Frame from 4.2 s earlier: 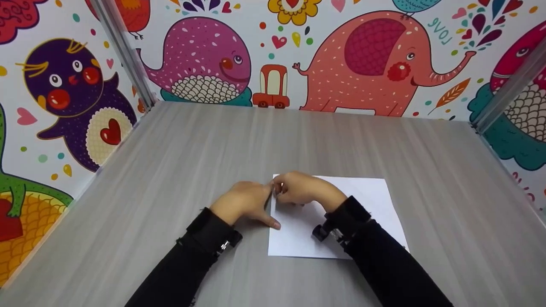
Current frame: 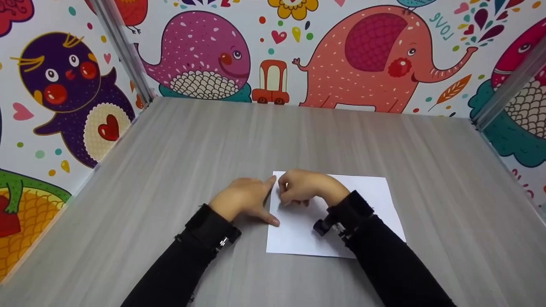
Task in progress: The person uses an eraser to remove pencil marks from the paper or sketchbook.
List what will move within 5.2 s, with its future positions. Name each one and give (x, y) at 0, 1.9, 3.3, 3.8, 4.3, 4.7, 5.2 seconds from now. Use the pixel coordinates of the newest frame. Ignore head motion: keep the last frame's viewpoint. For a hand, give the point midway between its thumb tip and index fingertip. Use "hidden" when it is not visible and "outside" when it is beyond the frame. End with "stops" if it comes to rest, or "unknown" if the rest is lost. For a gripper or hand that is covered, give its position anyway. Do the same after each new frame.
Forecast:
small eraser: (283, 200) hidden (296, 178) (287, 190) (285, 205) (284, 208) (287, 200)

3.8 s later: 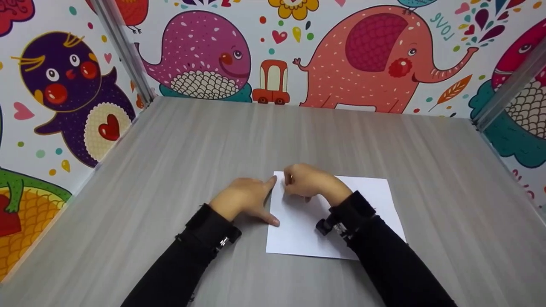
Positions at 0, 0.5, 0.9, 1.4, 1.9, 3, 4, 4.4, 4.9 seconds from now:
small eraser: (288, 190) (285, 205) (285, 208) (288, 200) (291, 191) (289, 200) (292, 188) (289, 190) (294, 185)
right hand: (289, 197) (288, 204) (288, 206) (290, 202) (292, 196) (290, 197) (295, 189) (294, 190) (297, 187)

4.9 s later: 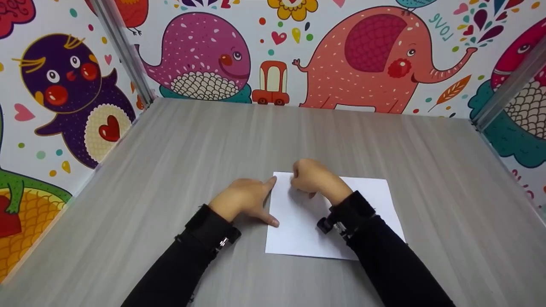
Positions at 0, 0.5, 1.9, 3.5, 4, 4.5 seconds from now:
small eraser: (293, 185) (295, 183) (292, 192) (295, 196) (292, 189) (290, 203)
right hand: (297, 188) (297, 186) (296, 192) (297, 193) (295, 194) (293, 202)

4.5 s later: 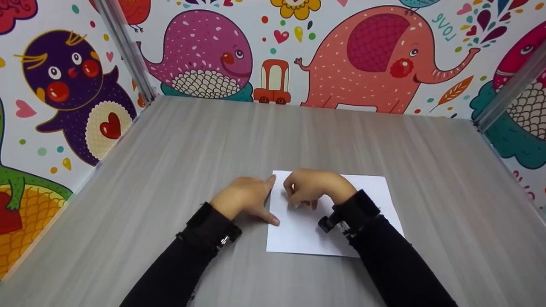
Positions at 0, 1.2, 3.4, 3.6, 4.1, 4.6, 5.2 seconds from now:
small eraser: (291, 202) (294, 200) (301, 171) (297, 179) stops
right hand: (294, 201) (292, 202) (300, 183) (297, 185) stops

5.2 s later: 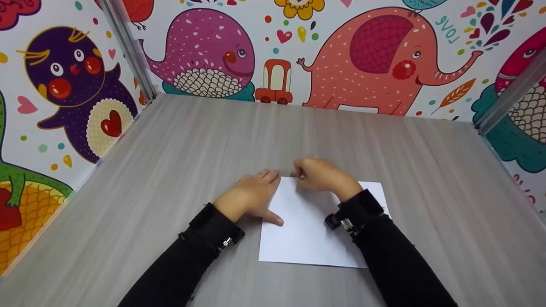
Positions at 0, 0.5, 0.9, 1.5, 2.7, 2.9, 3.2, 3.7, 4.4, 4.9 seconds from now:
small eraser: (299, 180) (292, 187) (297, 184) (293, 188) (290, 197) (292, 197) (292, 193) (302, 186) (295, 194) (293, 194)
right hand: (298, 186) (293, 192) (296, 191) (295, 196) (292, 205) (294, 203) (294, 203) (300, 195) (297, 203) (296, 203)

